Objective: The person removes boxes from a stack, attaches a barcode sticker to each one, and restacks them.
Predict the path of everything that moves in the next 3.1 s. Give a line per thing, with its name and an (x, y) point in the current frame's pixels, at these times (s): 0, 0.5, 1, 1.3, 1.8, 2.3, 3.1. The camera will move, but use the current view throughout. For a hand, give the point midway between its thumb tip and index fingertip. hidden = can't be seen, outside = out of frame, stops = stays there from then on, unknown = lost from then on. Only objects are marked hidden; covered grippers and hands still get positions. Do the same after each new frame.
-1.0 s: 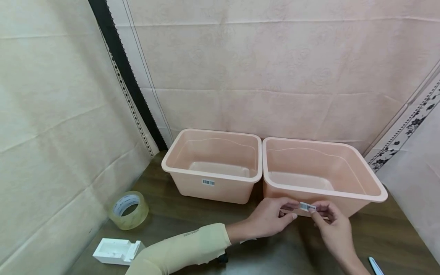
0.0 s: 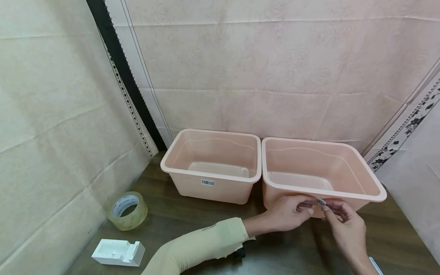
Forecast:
left hand: (314, 205) (313, 206) (312, 209) (312, 208) (314, 207) (290, 205) unknown
right hand: (324, 203) (326, 203) (325, 204) (325, 203) (326, 202) (370, 202) unknown

